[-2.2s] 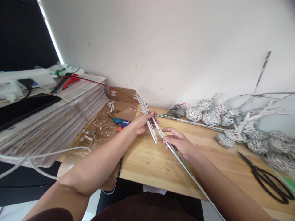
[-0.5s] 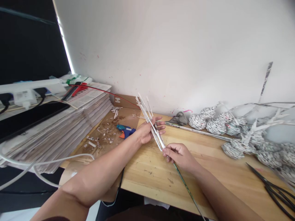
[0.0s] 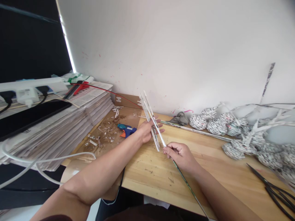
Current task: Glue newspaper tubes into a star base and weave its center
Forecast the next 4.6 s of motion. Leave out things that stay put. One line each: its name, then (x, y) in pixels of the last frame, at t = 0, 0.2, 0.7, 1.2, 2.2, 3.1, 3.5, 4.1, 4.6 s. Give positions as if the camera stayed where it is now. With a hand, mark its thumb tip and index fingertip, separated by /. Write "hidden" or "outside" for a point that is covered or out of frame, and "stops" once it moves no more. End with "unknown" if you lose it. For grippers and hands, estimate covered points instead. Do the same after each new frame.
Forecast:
bundle of short white newspaper tubes: (150, 123) (151, 123) (153, 124) (152, 123) (155, 124) (153, 125) (155, 124) stops
left hand: (156, 119)/(158, 117) (155, 116)/(159, 116) (158, 118)/(163, 118) (156, 116)/(163, 116) (160, 118)/(166, 119) (158, 117)/(166, 119) (158, 116)/(166, 119) (164, 122)/(168, 121) (165, 124)/(168, 123)
right hand: (164, 148)/(166, 154) (164, 147)/(165, 154) (166, 145)/(167, 153) (164, 154)/(163, 150) (164, 147)/(165, 153) (163, 148)/(166, 149) (164, 148)/(167, 146) (165, 146)/(167, 147) (165, 145)/(169, 151)

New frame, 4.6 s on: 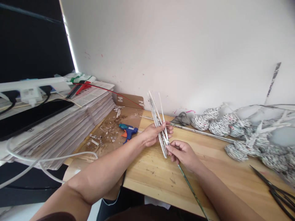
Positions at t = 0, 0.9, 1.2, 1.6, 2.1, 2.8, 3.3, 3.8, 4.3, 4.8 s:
long green-printed newspaper tube: (181, 169) (183, 171) (182, 170) (182, 170) (184, 172) (181, 166) (185, 166) (185, 167) (187, 171) (187, 170)
left hand: (167, 124)/(170, 124) (169, 129)/(171, 123) (170, 129)/(172, 123) (169, 130)/(170, 124) (169, 130)/(169, 126) (169, 130)/(171, 124) (167, 127)/(170, 123) (165, 123)/(168, 125) (167, 126)/(169, 131) (164, 123)/(168, 125)
right hand: (166, 146)/(170, 151) (166, 145)/(168, 151) (166, 146)/(168, 151) (166, 146)/(168, 152) (165, 148)/(171, 154) (170, 143)/(170, 145) (176, 138)/(177, 134) (173, 141)/(172, 140) (173, 145)/(169, 141) (170, 143)/(170, 149)

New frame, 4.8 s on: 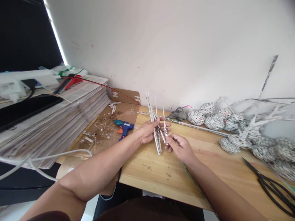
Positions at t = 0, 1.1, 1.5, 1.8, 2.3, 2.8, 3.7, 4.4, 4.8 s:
bundle of short white newspaper tubes: (154, 125) (153, 121) (151, 119) (151, 119) (151, 120) stops
long green-printed newspaper tube: (183, 164) (180, 164) (178, 163) (178, 164) (177, 164) (177, 164) (181, 162) stops
left hand: (160, 118)/(164, 120) (159, 116)/(162, 117) (156, 113)/(159, 114) (155, 113)/(159, 114) (155, 113)/(159, 115) (155, 113)/(159, 114) (156, 114)/(162, 113) (157, 113)/(163, 111) (157, 114)/(162, 114)
right hand: (166, 138)/(166, 144) (162, 141)/(164, 147) (164, 140)/(165, 143) (164, 141)/(165, 145) (162, 143)/(166, 147) (163, 140)/(163, 144) (165, 138)/(165, 144) (164, 141)/(165, 143) (164, 141)/(165, 145)

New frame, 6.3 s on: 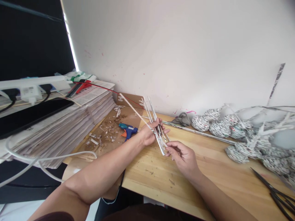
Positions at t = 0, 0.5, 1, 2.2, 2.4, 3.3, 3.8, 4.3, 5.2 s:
long green-printed newspaper tube: (183, 169) (183, 170) (184, 171) (186, 175) (188, 178) (189, 180) (185, 173) (185, 173) (188, 176)
left hand: (160, 119)/(162, 121) (160, 121)/(163, 122) (160, 121)/(163, 121) (158, 119)/(160, 119) (157, 119)/(160, 119) (160, 119)/(162, 120) (163, 121)/(167, 120) (165, 123)/(168, 121) (163, 121)/(166, 118)
right hand: (167, 149)/(166, 146) (165, 152)/(162, 147) (166, 152)/(163, 150) (167, 147)/(168, 149) (166, 151)/(166, 144) (169, 148)/(168, 147) (168, 145)/(171, 151) (168, 145)/(171, 147) (167, 145)/(171, 151)

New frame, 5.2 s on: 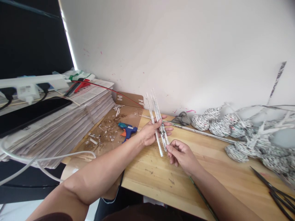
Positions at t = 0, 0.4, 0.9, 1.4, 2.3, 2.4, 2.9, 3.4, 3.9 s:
left hand: (163, 120)/(166, 117) (161, 120)/(166, 116) (165, 122)/(169, 118) (168, 126)/(170, 120) (168, 125)/(171, 118) (168, 125)/(171, 118) (168, 126)/(171, 120) (164, 123)/(168, 116) (160, 118)/(164, 113)
right hand: (167, 145)/(170, 150) (166, 145)/(166, 151) (166, 146)/(168, 153) (166, 144)/(166, 150) (168, 143)/(166, 149) (168, 142)/(166, 149) (167, 143)/(166, 151) (167, 144)/(167, 153) (165, 146)/(165, 154)

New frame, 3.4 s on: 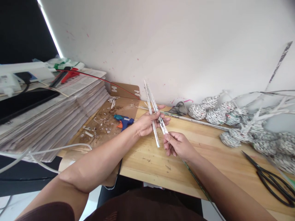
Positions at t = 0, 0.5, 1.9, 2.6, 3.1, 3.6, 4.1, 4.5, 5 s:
long green-printed newspaper tube: (186, 165) (183, 164) (179, 160) (186, 165) (186, 163) (186, 164) (186, 163) (182, 159) (182, 157)
left hand: (161, 113)/(164, 106) (157, 108)/(160, 103) (155, 108)/(159, 107) (156, 105)/(158, 108) (161, 108)/(162, 110) (159, 107)/(163, 112) (159, 107)/(162, 113) (158, 106)/(163, 111) (162, 109)/(163, 110)
right hand: (163, 134)/(164, 142) (162, 136)/(162, 143) (162, 135)/(159, 139) (163, 135)/(161, 138) (167, 133)/(166, 131) (164, 135)/(165, 138) (161, 138)/(164, 141) (159, 138)/(161, 143) (161, 136)/(162, 140)

